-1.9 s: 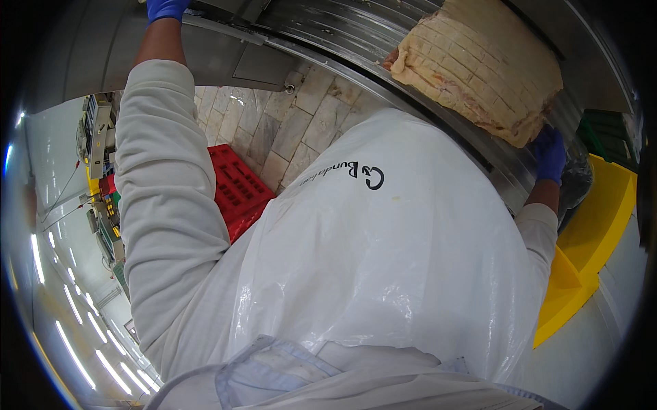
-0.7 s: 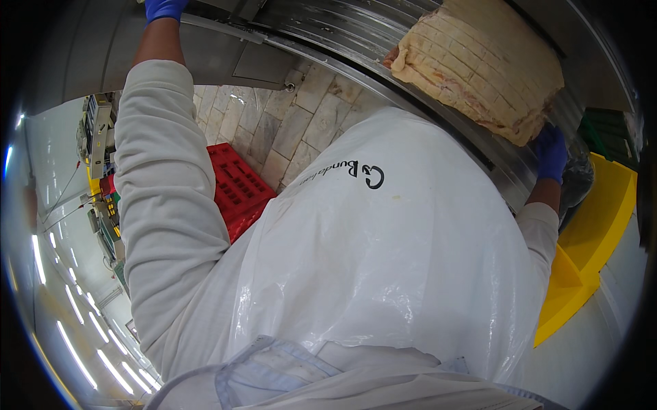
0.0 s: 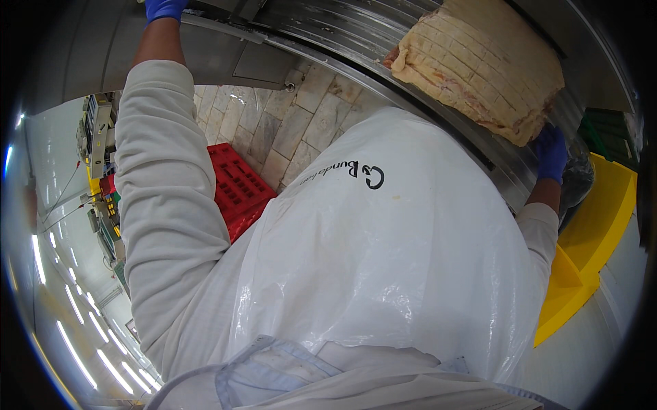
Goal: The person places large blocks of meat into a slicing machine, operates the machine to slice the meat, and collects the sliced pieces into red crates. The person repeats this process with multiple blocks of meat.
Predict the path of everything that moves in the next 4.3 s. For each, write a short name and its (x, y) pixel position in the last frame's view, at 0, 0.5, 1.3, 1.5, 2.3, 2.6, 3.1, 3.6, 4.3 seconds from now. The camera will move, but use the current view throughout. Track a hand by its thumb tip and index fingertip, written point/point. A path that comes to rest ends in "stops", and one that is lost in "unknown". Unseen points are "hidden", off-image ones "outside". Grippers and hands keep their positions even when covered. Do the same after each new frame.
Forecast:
left hand: outside outside outside outside outside outside outside outside (379, 60)/(381, 65)
right hand: (557, 131)/(548, 124) (557, 131)/(549, 124) (557, 130)/(548, 124) (557, 130)/(548, 123) (556, 131)/(549, 124) (548, 128)/(544, 121) (554, 128)/(545, 122) (551, 124)/(542, 117) (564, 98)/(555, 91)

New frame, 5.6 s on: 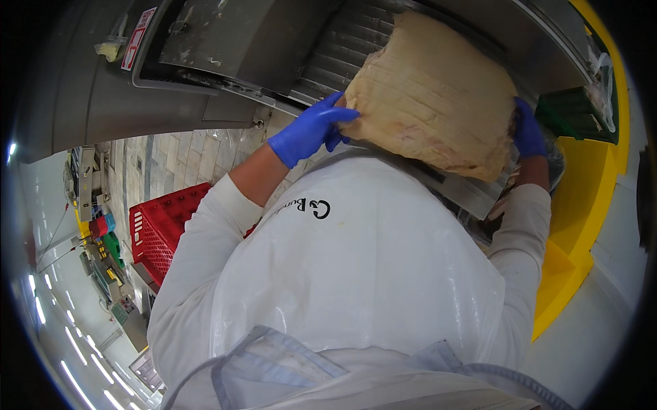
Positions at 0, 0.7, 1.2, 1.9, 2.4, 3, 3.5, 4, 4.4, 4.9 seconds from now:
large scored meat slab: (431, 99) (439, 108) (409, 113) (101, 93) (178, 48) (163, 42) (152, 43) (159, 50) stops
narrow meat offcut strip: hidden hidden hidden hidden (320, 39) (320, 39) (320, 39) (320, 39) (304, 17) (203, 17)
left hand: (357, 112)/(357, 107) (355, 129)/(357, 103) (295, 144)/(317, 77) (204, 62)/(214, 50) (241, 51)/(226, 50) (289, 61)/(294, 46) (282, 49)/(288, 35) (308, 31)/(314, 30) (311, 50)/(307, 37) (237, 11)/outside
right hand: (518, 100)/(509, 103) (525, 130)/(517, 120) (566, 170)/(580, 150) outside (249, 28)/outside (310, 58)/(306, 21) (294, 54)/(292, 18) (279, 49)/(284, 15) (267, 56)/(279, 17) (243, 58)/outside

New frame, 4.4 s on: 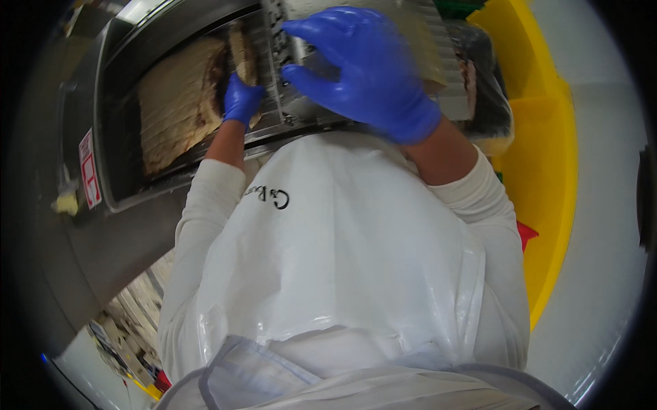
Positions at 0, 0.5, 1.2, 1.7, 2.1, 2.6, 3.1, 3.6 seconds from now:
large scored meat slab: (182, 105) (182, 105) (182, 105) (181, 98) (195, 106) (232, 91) (218, 89) (214, 87)
narrow meat offcut strip: (242, 56) (239, 37) (485, 84) hidden hidden hidden hidden hidden
left hand: (259, 86)/(246, 78) (223, 50)/(222, 31) (161, 73)/(168, 51) (132, 105)/(126, 106) (142, 111)/(135, 114) (188, 92)/(179, 101) (215, 98)/(190, 93) (238, 114)/(212, 100)
right hand: (293, 71)/(294, 29) (300, 65)/outside (494, 104)/(495, 96) (464, 60)/(473, 35) (401, 61)/(412, 13) (394, 68)/(406, 16) (404, 45)/(404, 3) outside

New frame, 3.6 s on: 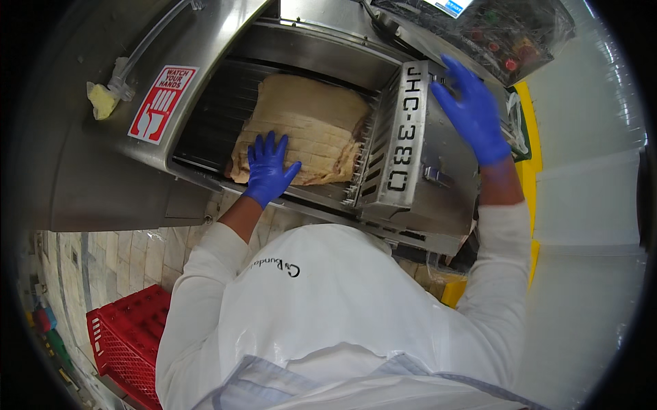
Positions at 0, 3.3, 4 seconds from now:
large scored meat slab: (301, 130) (402, 182) (402, 182)
left hand: (298, 165)/(285, 137) (347, 123)/(343, 90) (333, 113)/(320, 78)
right hand: (437, 88)/(446, 61) (492, 69)/(492, 61) (507, 95)/(512, 80)

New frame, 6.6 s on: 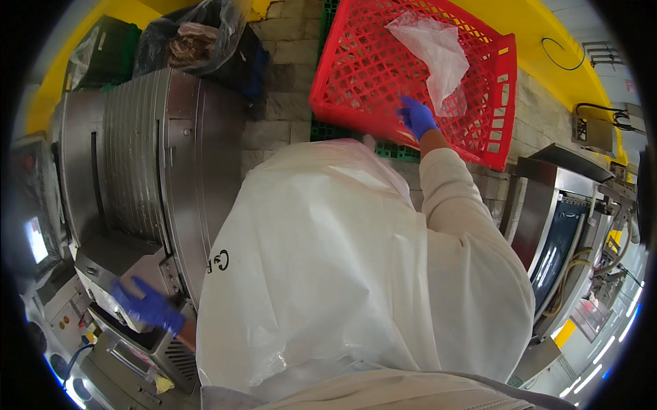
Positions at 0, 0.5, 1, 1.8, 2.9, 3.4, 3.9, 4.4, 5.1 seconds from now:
empty red plastic crate: (416, 77) (416, 77) (416, 77) (416, 77) (415, 66) (433, 70) (437, 143) (457, 226) (448, 358)
translucent plastic bag: (435, 56) (429, 47) (411, 49) (376, 54) (299, 67) (297, 57) (306, 81) (373, 107) (497, 349)
left hand: (131, 277)/(117, 279) (219, 192)/(203, 169) (271, 120)/(259, 93) (382, 45)/(370, 41) (302, 53)/(297, 46) (289, 53)/(294, 52) (289, 81)/(299, 83) (362, 110)/(368, 106) (490, 363)/(501, 360)
right hand: (404, 97)/(401, 102) (443, 78)/(465, 66) (398, 60)/(403, 54) (421, 77)/(418, 78) (502, 128)/(509, 132) (514, 144)/(511, 149) (471, 265)/(467, 264) (407, 339)/(408, 334) (383, 378)/(385, 374)

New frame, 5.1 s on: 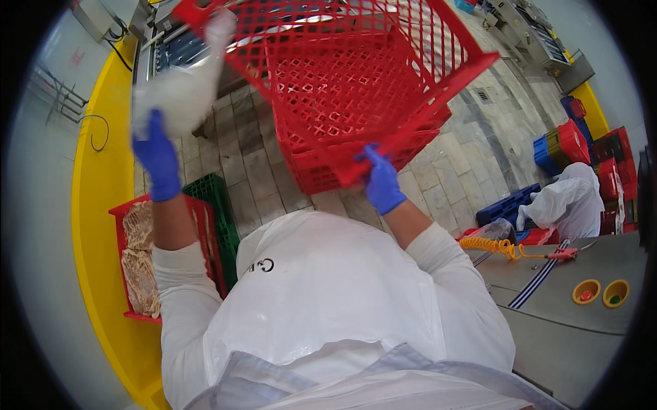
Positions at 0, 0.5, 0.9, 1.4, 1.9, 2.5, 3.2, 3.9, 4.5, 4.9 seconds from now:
empty red plastic crate: (344, 56) (375, 75) (375, 75) (375, 75) (375, 75) (375, 75) (372, 77) (371, 81) (370, 86) (370, 90)
translucent plastic bag: (183, 90) (218, 197) (271, 91) (344, 65) (357, 41) (380, 64) (406, 50) hidden hidden hidden
left hand: (153, 123)/(147, 113) (205, 204)/(201, 199) (253, 105)/(245, 98) (339, 63)/(336, 54) (351, 36)/(347, 36) (369, 51)/(377, 54) (347, 99)/(336, 92) (335, 125)/(327, 107) (315, 119)/(315, 108) (307, 112)/(308, 113)
right hand: (367, 148)/(364, 146) (395, 183)/(386, 185) (355, 106)/(354, 99) (363, 54)/(348, 56) (367, 59)/(371, 36) (378, 76)/(381, 41) (395, 52)/(400, 41) outside (418, 129)/(411, 122) (418, 153)/(413, 145)

